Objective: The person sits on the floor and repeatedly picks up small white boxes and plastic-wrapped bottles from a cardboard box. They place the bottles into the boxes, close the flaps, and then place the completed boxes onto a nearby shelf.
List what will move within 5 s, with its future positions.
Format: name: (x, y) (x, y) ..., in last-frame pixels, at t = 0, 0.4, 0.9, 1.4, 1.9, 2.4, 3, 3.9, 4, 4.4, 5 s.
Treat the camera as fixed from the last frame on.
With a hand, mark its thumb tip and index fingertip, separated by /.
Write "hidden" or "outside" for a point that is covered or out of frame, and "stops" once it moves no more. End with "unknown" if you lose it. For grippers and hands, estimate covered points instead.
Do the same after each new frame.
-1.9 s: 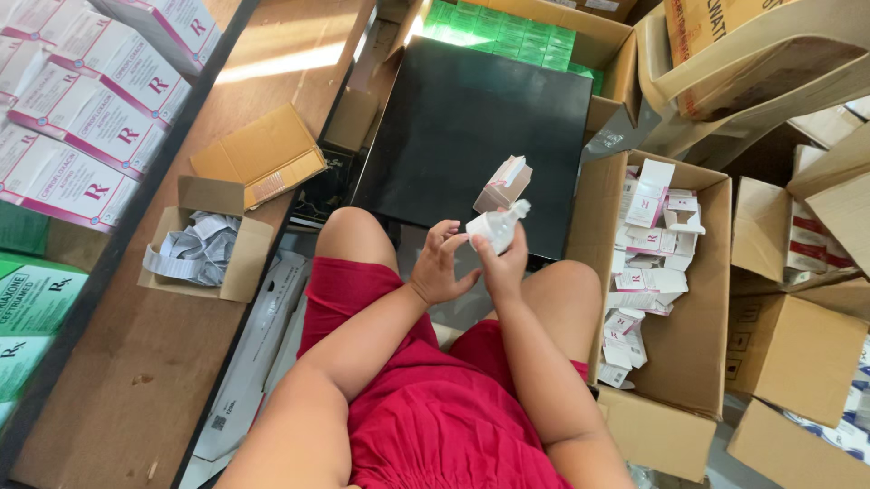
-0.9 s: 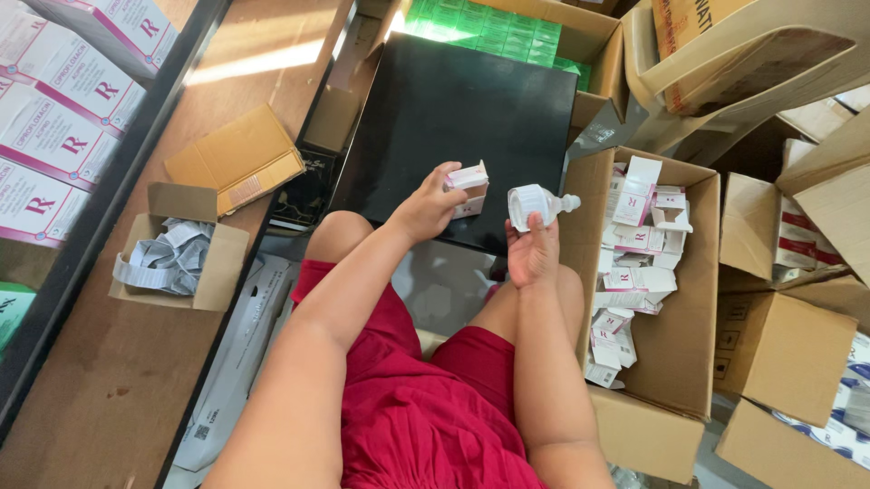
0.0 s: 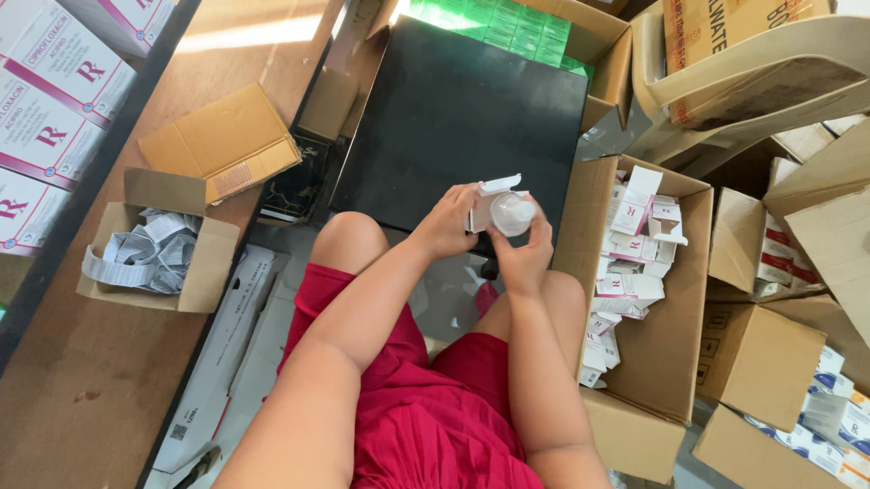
white and pink medicine carton: (487, 206) (492, 216) (497, 201) (492, 205) (492, 204) (493, 199) (490, 193) (500, 206) (502, 203) (496, 202) (496, 192)
clear plastic bottle with leaflet: (511, 213) (496, 220) (494, 204) (495, 210) (495, 206) (489, 203) (485, 198) (490, 209) (492, 207) (491, 204) hidden
left hand: (475, 233)/(478, 202) (480, 235)/(483, 199) (481, 218)/(480, 184) (479, 224)/(480, 189) (478, 221)/(483, 193) (482, 216)/(473, 202) (479, 219)/(474, 178) (482, 222)/(487, 202) (486, 221)/(488, 189) (484, 219)/(489, 194) (484, 231)/(505, 182)
right hand: (491, 229)/(525, 201) (479, 236)/(511, 204) (477, 214)/(511, 188) (476, 217)/(510, 200) (472, 220)/(510, 195) (480, 218)/(502, 200) (479, 215)/(498, 190) (481, 219)/(505, 198) (485, 216)/(508, 190) (503, 215)/(525, 196) (498, 219)/(526, 191)

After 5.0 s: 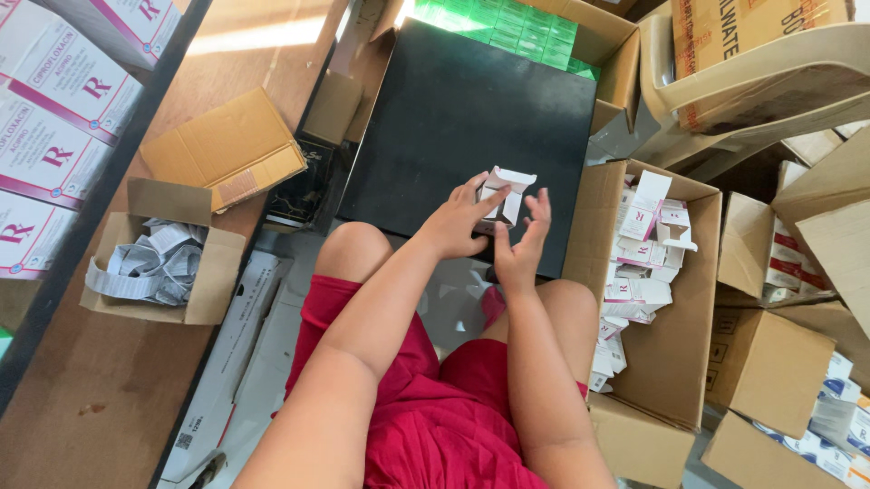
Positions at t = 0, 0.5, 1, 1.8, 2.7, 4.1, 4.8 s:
white and pink medicine carton: (500, 200) (499, 206) (503, 202) (296, 20) outside hidden hidden
left hand: (487, 238)/(508, 190) (494, 227)/(488, 201) (496, 225)/(509, 193) (316, 74)/(255, 16) outside (626, 388)/(625, 378) (624, 399)/(622, 390)
right hand: (502, 227)/(530, 199) (512, 215)/(510, 204) (499, 219)/(505, 210) (521, 242)/(529, 229) (491, 267)/(492, 254) (581, 475)/(609, 468) (584, 464)/(585, 481)

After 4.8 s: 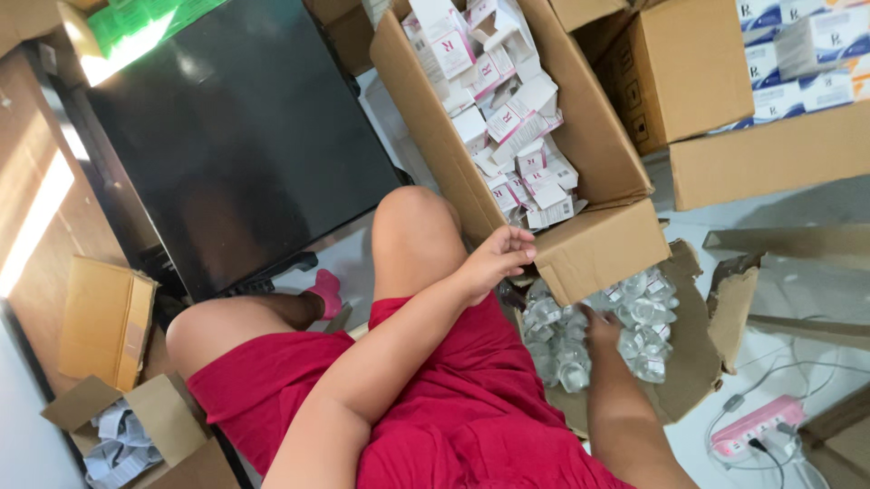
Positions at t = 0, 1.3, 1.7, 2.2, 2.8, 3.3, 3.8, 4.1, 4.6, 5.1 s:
clear plastic bottle: hidden (264, 197) (277, 185) stops
white and pink medicine carton: hidden hidden hidden (482, 78) (343, 182) (327, 259) (316, 235) (322, 238) (338, 229) (326, 252)
left hand: (529, 255)/(530, 241) (302, 199)/(250, 192) (318, 196)/(258, 185) (325, 193)/(262, 182) (271, 239)/(274, 215) (351, 281)/(336, 254) (331, 264)/(319, 241) (331, 265)/(317, 245) (328, 255)/(326, 241) (352, 272)/(344, 246)
right hand: (577, 300)/(593, 307) (501, 239)/(503, 218) (474, 123)/(484, 110) (496, 78)/(482, 79) (391, 182)/(387, 185) (358, 243)/(363, 237) (355, 241)/(355, 220) (341, 222)/(356, 198) (352, 208)/(362, 194) (343, 285)/(317, 233)

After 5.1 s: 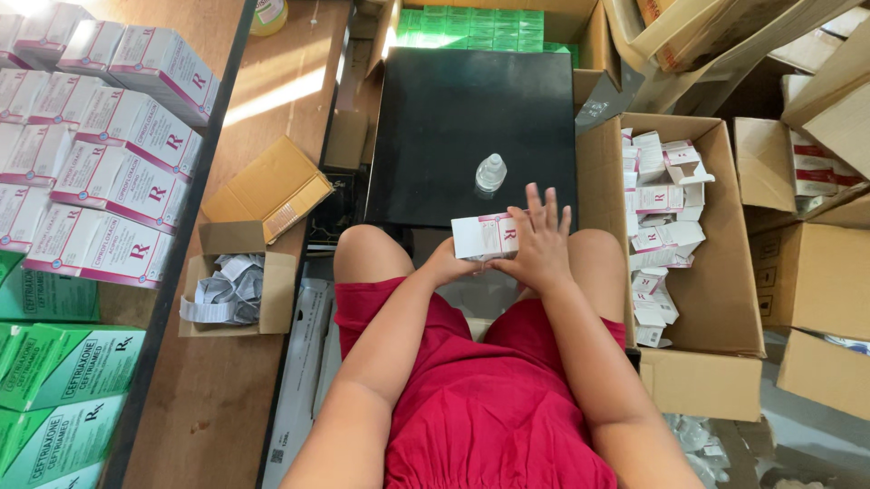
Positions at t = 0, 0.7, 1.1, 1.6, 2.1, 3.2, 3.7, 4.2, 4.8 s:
white and pink medicine carton: (487, 236) (498, 255) (506, 263) (494, 263) (488, 249) (491, 261) (482, 291) (456, 218) (449, 161)
folded paper leaflet: hidden (472, 207) (474, 205) (478, 202) (482, 198) (467, 204) (522, 224) (529, 216) (522, 221)
left hand: (485, 266)/(486, 246) (473, 245)/(483, 214) (486, 236)/(492, 222) (496, 258)/(488, 227) (492, 263)/(487, 228) (487, 237)/(482, 216) (497, 259)/(504, 250) (438, 200)/(457, 202) (424, 171)/(410, 177)
right hand: (492, 263)/(513, 211) (516, 232)/(510, 216) (523, 220)/(515, 210) (517, 223)/(528, 213) (531, 213)/(523, 207) (503, 236)/(506, 217) (518, 224)/(499, 225) (518, 224)/(511, 219) (510, 234)/(505, 229)

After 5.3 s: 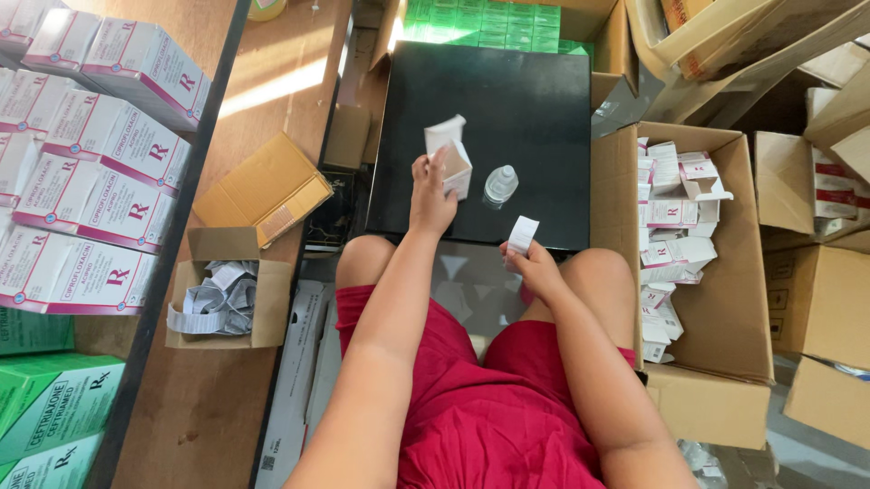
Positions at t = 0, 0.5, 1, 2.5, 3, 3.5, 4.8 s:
clear plastic bottle: (499, 186) (499, 186) (501, 189) (499, 225) (520, 228) (521, 227) (493, 199)
white and pink medicine carton: (450, 160) (447, 172) (447, 172) (447, 172) (447, 172) (445, 167) (485, 187)
folded paper leaflet: (521, 238) (541, 224) (559, 251) (492, 235) (511, 231) (512, 235) hidden
left hand: (455, 193)/(443, 146) (494, 216)/(492, 195) (514, 206)/(488, 171) (500, 238)/(476, 222) (511, 256)/(502, 234) (462, 196)/(438, 158) (500, 221)/(471, 192)
right hand: (510, 251)/(505, 246) (537, 236)/(545, 221) (563, 243)/(574, 222) (513, 242)/(503, 230) (515, 237)/(513, 228) (518, 237)/(519, 226) (483, 220)/(503, 185)

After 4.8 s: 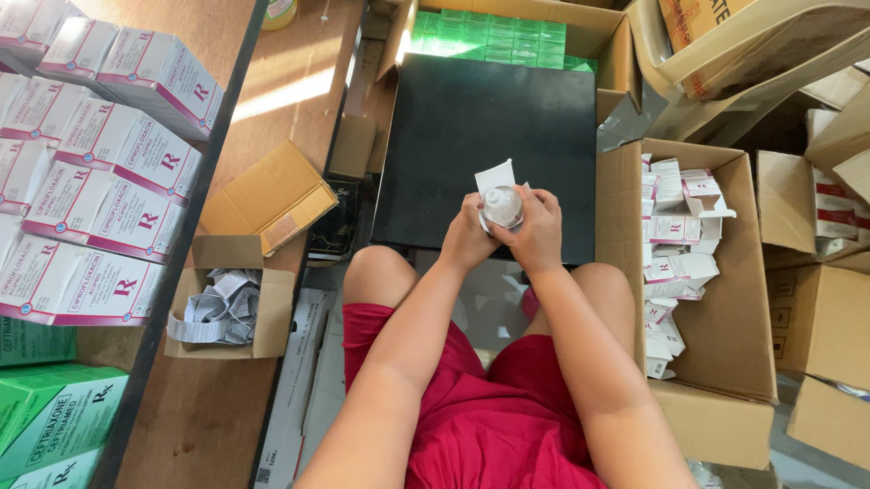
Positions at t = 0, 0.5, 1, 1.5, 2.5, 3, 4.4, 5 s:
clear plastic bottle: (502, 206) (507, 213) (512, 221) (515, 227) (504, 213) hidden hidden hidden
white and pink medicine carton: (493, 194) (499, 197) (505, 206) (508, 214) (508, 207) (506, 203) (508, 212) (480, 228)
left hand: (508, 228)/(480, 199) (505, 228)/(482, 204) (505, 237)/(491, 208) (501, 236)/(496, 211) (505, 230)/(480, 196) (502, 236)/(500, 213) (498, 234)/(494, 190) (478, 243)/(476, 209)
right hand: (491, 226)/(512, 193) (494, 227)/(522, 197) (496, 231)/(519, 205) (493, 237)/(518, 209) (501, 227)/(523, 200) (527, 218)/(555, 191) (508, 229)/(510, 218) (536, 226)/(546, 212)

